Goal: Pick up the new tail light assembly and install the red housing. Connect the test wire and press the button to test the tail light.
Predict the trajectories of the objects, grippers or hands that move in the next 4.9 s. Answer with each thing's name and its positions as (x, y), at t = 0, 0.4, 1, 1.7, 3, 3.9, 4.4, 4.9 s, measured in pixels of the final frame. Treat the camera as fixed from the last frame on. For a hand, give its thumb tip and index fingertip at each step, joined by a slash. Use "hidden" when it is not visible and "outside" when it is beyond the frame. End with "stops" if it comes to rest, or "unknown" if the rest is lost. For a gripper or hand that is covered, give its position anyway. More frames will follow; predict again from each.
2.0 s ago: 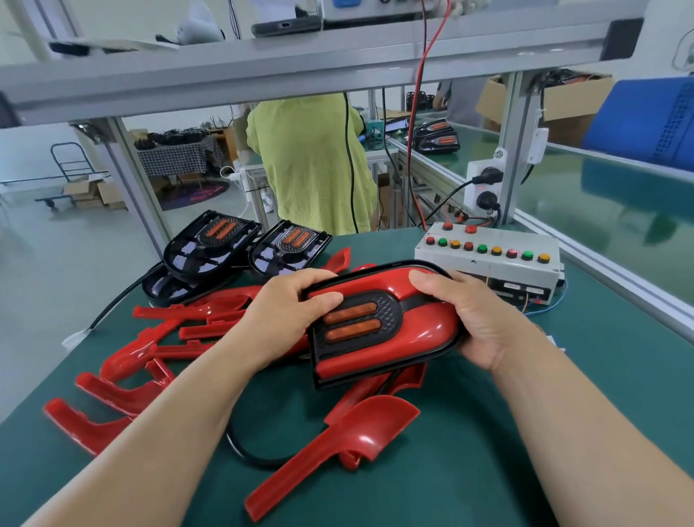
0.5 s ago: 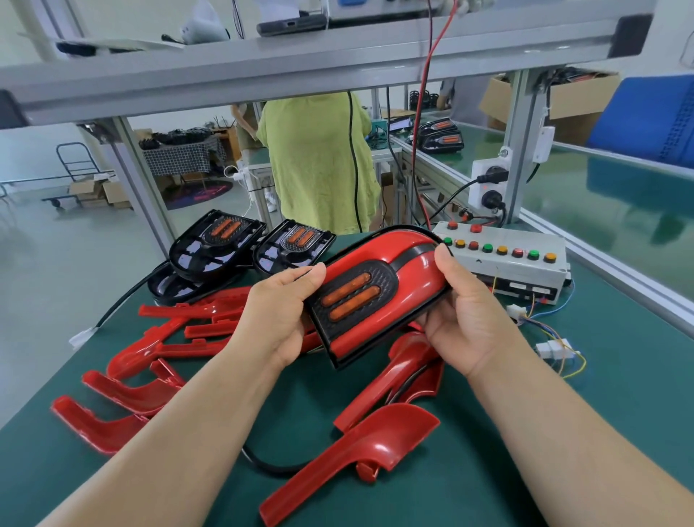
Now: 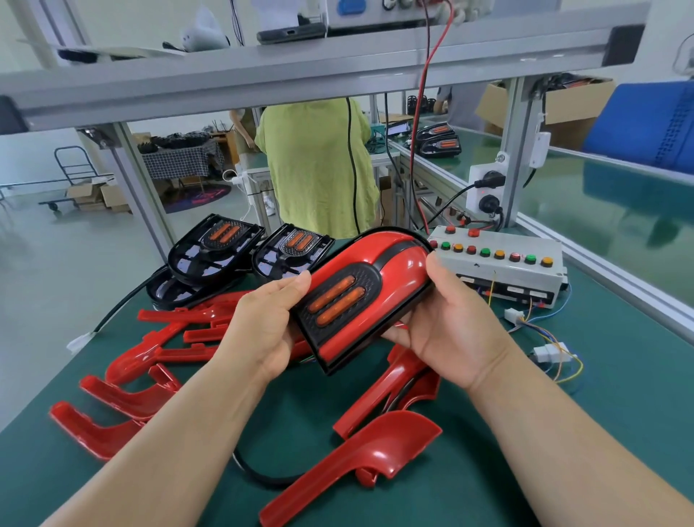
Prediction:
red and black tail light: (363, 296) (399, 271) (428, 257) (484, 228) (442, 422) stops
white test connector with colored wires: (551, 353) (551, 353) (551, 353) (551, 353) (551, 353) (551, 353) (512, 286) (469, 213)
left hand: (309, 277)/(320, 282) (278, 256)/(293, 269) (385, 354)/(379, 362) (390, 313)/(383, 316) (412, 298)/(401, 320) (471, 327)/(450, 326) (499, 316)/(505, 318) (446, 234)/(439, 217)
right hand: (420, 254)/(375, 262) (456, 251)/(420, 253) (493, 250)/(451, 246) (561, 235)/(502, 217) (444, 304)/(435, 285) (550, 226)/(515, 243) (546, 231)/(522, 261) (479, 241)/(466, 267)

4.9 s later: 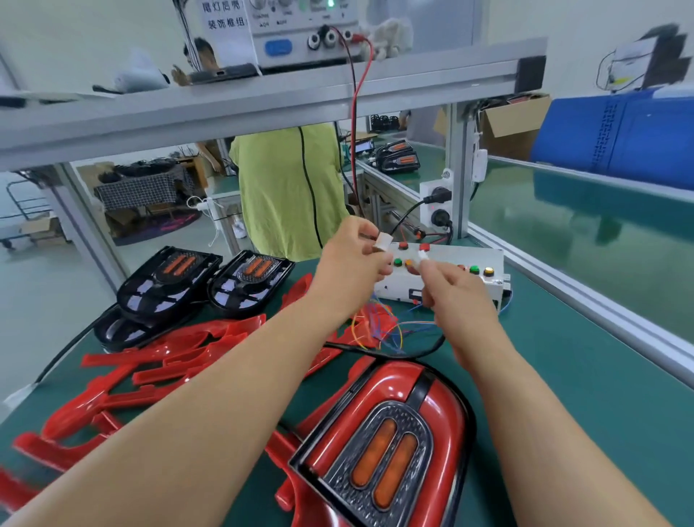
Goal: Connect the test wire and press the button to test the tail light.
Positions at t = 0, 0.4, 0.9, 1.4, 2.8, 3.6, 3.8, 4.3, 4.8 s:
white test connector with colored wires: (383, 241) (370, 279) (363, 294) (361, 291) (370, 299) (398, 298) (400, 297) (400, 300) (405, 302)
left hand: (389, 253)/(380, 238) (369, 283)/(382, 261) (368, 291)/(379, 280) (366, 289)/(369, 275) (371, 288)/(377, 290) (362, 286)/(382, 250) (364, 287)/(381, 250) (362, 293)/(383, 255) (383, 280)/(412, 243)
right hand: (419, 259)/(411, 283) (390, 287)/(383, 275) (388, 302)/(378, 288) (387, 297)/(383, 290) (385, 305)/(380, 291) (411, 305)/(404, 290) (412, 303)/(405, 291) (411, 305)/(404, 290) (414, 309)/(404, 294)

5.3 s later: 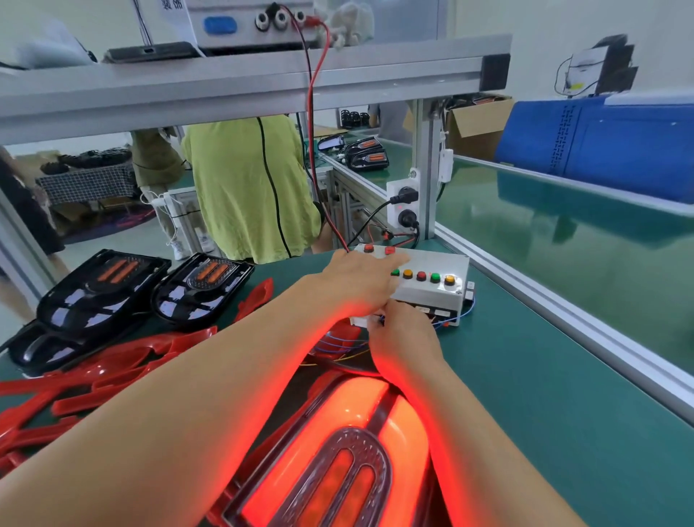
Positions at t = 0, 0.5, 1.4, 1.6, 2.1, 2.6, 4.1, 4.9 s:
white test connector with colored wires: (360, 321) (359, 324) (361, 326) (362, 326) (361, 318) (359, 292) (325, 311) (316, 313)
left hand: (386, 274)/(404, 256) (401, 278)/(401, 256) (420, 287)/(432, 274) (419, 286)/(431, 273) (414, 262)/(424, 240) (312, 276)/(327, 271) (332, 331)/(318, 334) (303, 340)/(309, 324)
right hand: (378, 312)/(372, 313) (376, 317)/(372, 318) (377, 319)/(371, 322) (379, 318)/(374, 321) (378, 317)/(369, 330) (377, 305)/(366, 290) (326, 317)/(319, 316) (347, 301)/(342, 307)

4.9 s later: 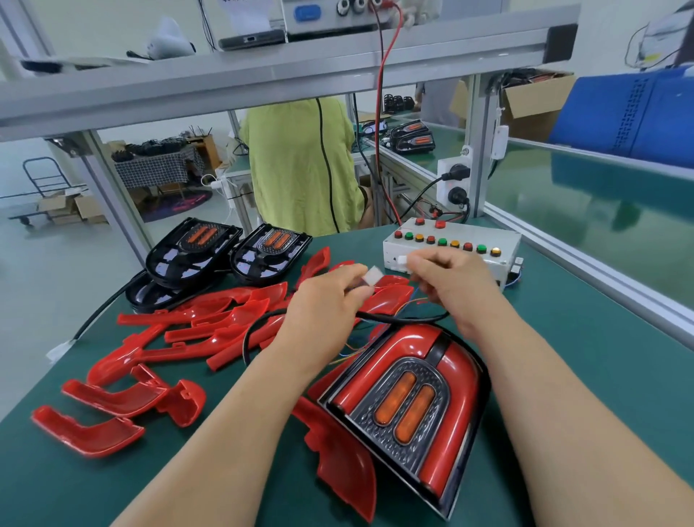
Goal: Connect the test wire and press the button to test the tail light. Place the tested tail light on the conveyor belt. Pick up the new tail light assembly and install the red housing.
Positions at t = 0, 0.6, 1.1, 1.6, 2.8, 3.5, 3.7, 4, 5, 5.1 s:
red and black tail light: (408, 406) (407, 406) (350, 278) (312, 265) outside outside outside outside hidden hidden
white test connector with colored wires: (372, 276) (385, 291) (385, 291) (385, 291) (385, 291) (385, 291) (385, 291) (385, 291) hidden hidden
left hand: (369, 288)/(373, 277) (396, 326)/(386, 362) (315, 246)/(326, 273) (282, 264)/(288, 272) outside outside outside outside (269, 265)/(278, 264) (252, 259)/(252, 256)
right hand: (406, 259)/(403, 264) (440, 274)/(427, 260) (432, 257)/(426, 241) (400, 330)/(400, 326) outside outside outside outside (368, 253)/(346, 241) (362, 266)/(342, 254)

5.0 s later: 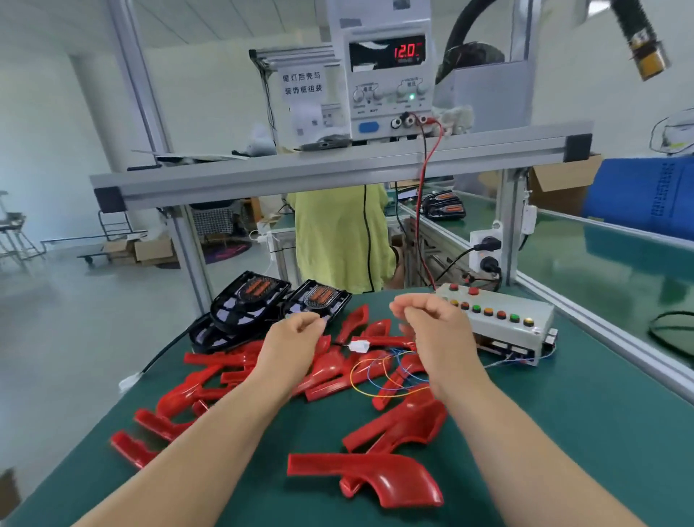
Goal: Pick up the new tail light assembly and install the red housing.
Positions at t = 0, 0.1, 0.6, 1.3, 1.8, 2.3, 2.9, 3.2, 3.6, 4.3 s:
black tail light assembly without red housing: (314, 302) (314, 302) (312, 306) (308, 299) (357, 308) (415, 334) (443, 323) (436, 327) (435, 328) (395, 375)
left hand: (321, 319)/(329, 319) (305, 313)/(304, 310) (285, 310)/(279, 327) (269, 306)/(273, 317) (313, 329)/(315, 336) (368, 355)/(373, 357) (325, 351)/(326, 360) (342, 378)/(327, 371) (294, 318)/(299, 310) (339, 342)/(353, 340)
right hand: (409, 316)/(391, 304) (403, 327)/(386, 315) (396, 347)/(385, 341) (398, 349)/(383, 343) (391, 316)/(415, 307) (433, 306)/(404, 305) (468, 299)/(438, 288) (459, 301)/(426, 290) (463, 297)/(428, 291) (408, 313)/(367, 318)

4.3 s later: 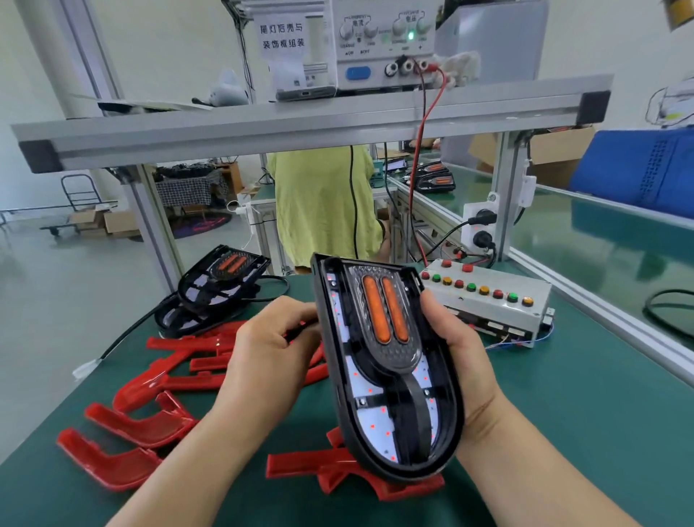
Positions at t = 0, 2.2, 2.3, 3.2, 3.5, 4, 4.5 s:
black tail light assembly without red housing: (387, 364) (372, 393) (370, 392) (288, 227) (320, 250) (371, 303) (415, 278)
curved red plastic housing: (352, 469) (352, 469) (352, 469) (352, 469) (352, 469) (352, 469) (408, 519)
right hand: (406, 296)/(357, 301) (368, 313)/(376, 345) (370, 312)/(371, 342) (378, 294)/(363, 299) (426, 270)/(401, 292) (415, 288)/(390, 289) (464, 275)/(449, 274)

